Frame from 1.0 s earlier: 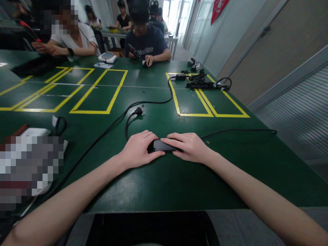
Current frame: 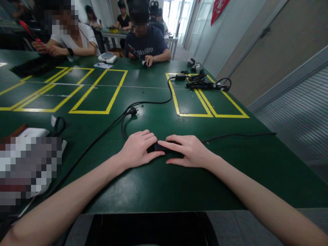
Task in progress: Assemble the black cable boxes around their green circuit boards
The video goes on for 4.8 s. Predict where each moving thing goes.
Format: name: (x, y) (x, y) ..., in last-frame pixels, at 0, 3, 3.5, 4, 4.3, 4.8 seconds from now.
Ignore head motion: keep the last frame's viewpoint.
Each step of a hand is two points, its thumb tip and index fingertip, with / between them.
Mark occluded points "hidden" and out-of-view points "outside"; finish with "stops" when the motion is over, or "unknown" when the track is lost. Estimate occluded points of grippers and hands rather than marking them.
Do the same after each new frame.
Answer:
green circuit board with black power cable: (164, 148) hidden hidden hidden (187, 134) (162, 147)
black box top shell: (163, 146) hidden hidden hidden hidden (160, 140)
black box bottom shell: (166, 152) hidden hidden hidden (181, 138) (160, 160)
left hand: (166, 153)/(153, 149) (159, 150)/(163, 148) (159, 150)/(163, 148) (159, 150)/(162, 148) (161, 151)/(163, 146) (161, 157)/(156, 147)

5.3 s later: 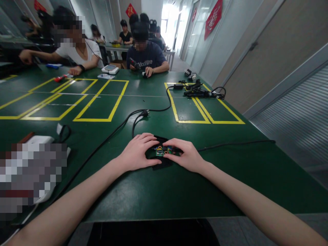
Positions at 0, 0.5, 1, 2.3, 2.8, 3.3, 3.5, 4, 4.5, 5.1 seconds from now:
green circuit board with black power cable: (163, 151) (161, 152) (161, 150) (158, 148) (159, 148) (158, 148) (158, 148) (158, 147) (158, 147) (160, 143)
left hand: (161, 164)/(161, 145) (159, 159)/(156, 148) (158, 156)/(156, 147) (150, 148)/(148, 149) (150, 148)/(149, 150) (149, 148)/(149, 149) (150, 148)/(149, 149) (150, 147)/(150, 148) (150, 145)/(149, 146) (151, 142)/(151, 143)
right hand: (163, 154)/(161, 147) (164, 153)/(160, 147) (173, 149)/(173, 151) (167, 157)/(161, 141) (164, 160)/(159, 144) (164, 166)/(162, 159) (164, 165)/(162, 157) (163, 159)/(159, 142) (165, 165)/(165, 158) (171, 147)/(169, 144)

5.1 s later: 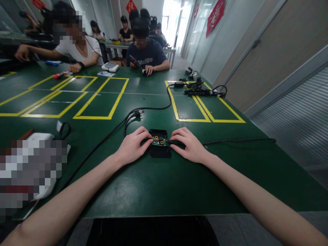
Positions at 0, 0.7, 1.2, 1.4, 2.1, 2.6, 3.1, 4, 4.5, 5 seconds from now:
green circuit board with black power cable: (160, 141) (161, 150) (160, 147) (161, 147) (161, 149) (161, 149) (161, 149) (162, 149) (163, 151) (163, 152)
black box top shell: (158, 133) (158, 133) (158, 133) (158, 133) (158, 134) (160, 138) (161, 140) (161, 146) (163, 148) (163, 150)
left hand: (151, 140)/(151, 141) (150, 150)/(151, 150) (151, 146)/(151, 151) (152, 147)/(151, 151) (157, 155)/(158, 136) (156, 155)/(160, 145) (156, 155)/(163, 135) (158, 154)/(159, 143) (152, 154)/(159, 144) (157, 156)/(161, 149)
right hand: (170, 145)/(169, 143) (172, 150)/(169, 148) (171, 152)/(169, 148) (170, 153)/(170, 150) (170, 141)/(165, 133) (169, 142)/(164, 138) (170, 143)/(165, 135) (167, 154)/(162, 146) (165, 156)/(161, 146) (164, 156)/(161, 149)

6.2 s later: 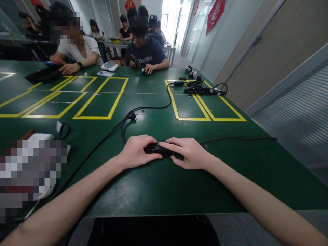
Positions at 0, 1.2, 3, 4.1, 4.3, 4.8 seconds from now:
green circuit board with black power cable: (163, 150) (200, 116) (238, 120) stops
black box top shell: (162, 147) (200, 113) hidden hidden hidden hidden
black box bottom shell: (164, 153) (197, 119) (230, 122) stops
left hand: (163, 157)/(156, 147) (161, 151)/(169, 144) (160, 153)/(165, 149) (160, 154)/(164, 153) stops
right hand: (172, 154)/(158, 145) (195, 121)/(196, 108) (237, 119)/(237, 120) (230, 121)/(236, 120) (231, 121)/(236, 119) (233, 121)/(240, 120)

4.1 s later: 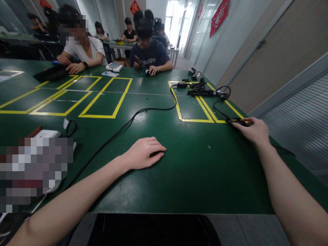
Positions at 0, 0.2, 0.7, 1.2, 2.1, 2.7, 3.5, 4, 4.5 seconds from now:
green circuit board with black power cable: (241, 122) (242, 122) (242, 122) (221, 131) (167, 151) (165, 148) (164, 146) stops
black box top shell: hidden hidden hidden hidden (166, 143) (164, 138) (163, 135) stops
black box bottom shell: (231, 122) (231, 122) (231, 122) (217, 132) (166, 164) (167, 163) (166, 157) stops
left hand: (163, 154)/(167, 153) (163, 154)/(166, 153) (163, 154)/(166, 154) (163, 154)/(166, 154) (164, 160)/(164, 146) (161, 153)/(164, 144) (156, 146)/(156, 145) (157, 145)/(157, 142) (157, 143)/(158, 140)

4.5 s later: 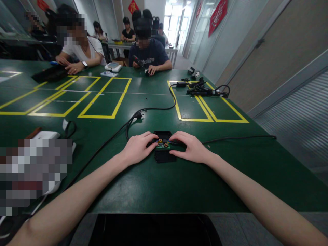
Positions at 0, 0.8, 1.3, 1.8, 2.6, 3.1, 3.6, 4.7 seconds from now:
green circuit board with black power cable: (163, 144) (165, 145) (164, 153) (163, 154) (164, 149) (164, 149) (163, 145) (163, 144)
black box bottom shell: (166, 157) (166, 157) (166, 157) (166, 157) (165, 153) (164, 153) (163, 150) (164, 148)
left hand: (156, 143)/(158, 140) (156, 144)/(154, 146) (152, 155)/(153, 155) (152, 155)/(153, 154) (153, 150)/(155, 152) (153, 148)/(154, 151) (152, 146)/(154, 149) (150, 148)/(156, 143)
right hand: (170, 152)/(169, 144) (176, 145)/(177, 146) (175, 152)/(177, 153) (175, 153)/(175, 155) (173, 155)/(173, 151) (172, 156)/(175, 153) (171, 150)/(170, 148) (173, 144)/(167, 136)

